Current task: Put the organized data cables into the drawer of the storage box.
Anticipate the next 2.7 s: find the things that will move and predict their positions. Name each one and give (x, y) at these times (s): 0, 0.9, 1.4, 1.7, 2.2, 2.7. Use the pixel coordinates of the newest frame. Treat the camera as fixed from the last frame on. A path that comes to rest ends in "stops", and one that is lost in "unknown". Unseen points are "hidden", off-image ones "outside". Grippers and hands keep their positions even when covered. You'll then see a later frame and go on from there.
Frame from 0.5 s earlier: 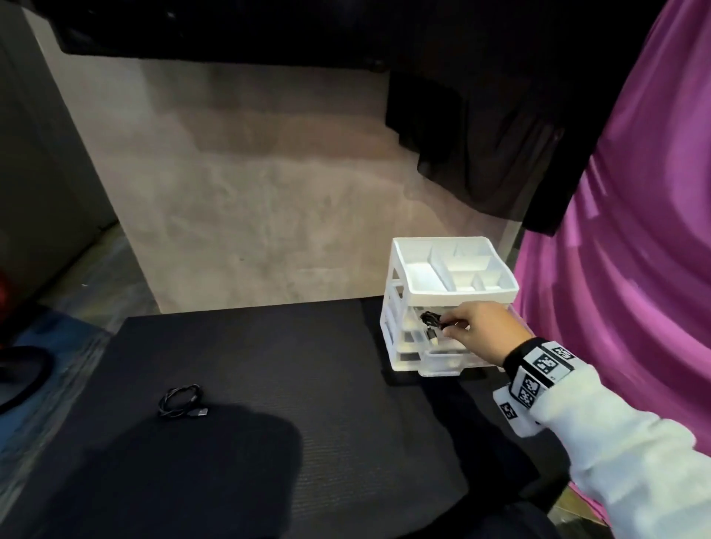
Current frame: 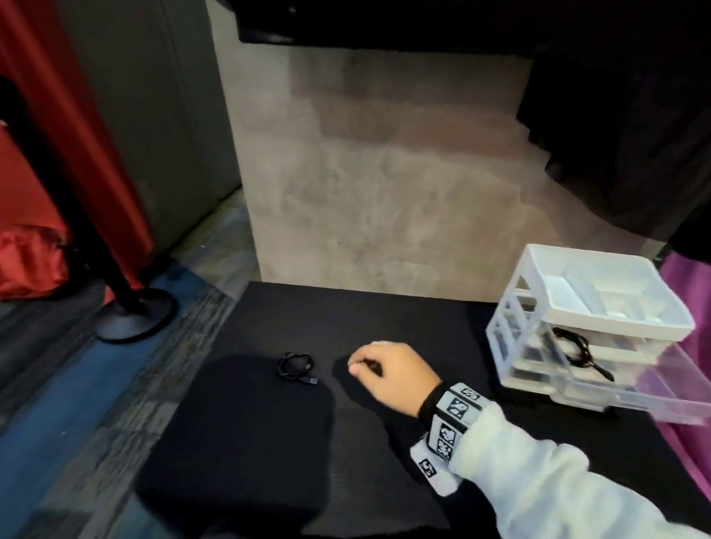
coiled black data cable: (295, 368) (492, 370) (633, 371) (633, 371) (633, 371) hidden
clear plastic drawer: (624, 376) (624, 376) (624, 376) (624, 376) (645, 378) (618, 344)

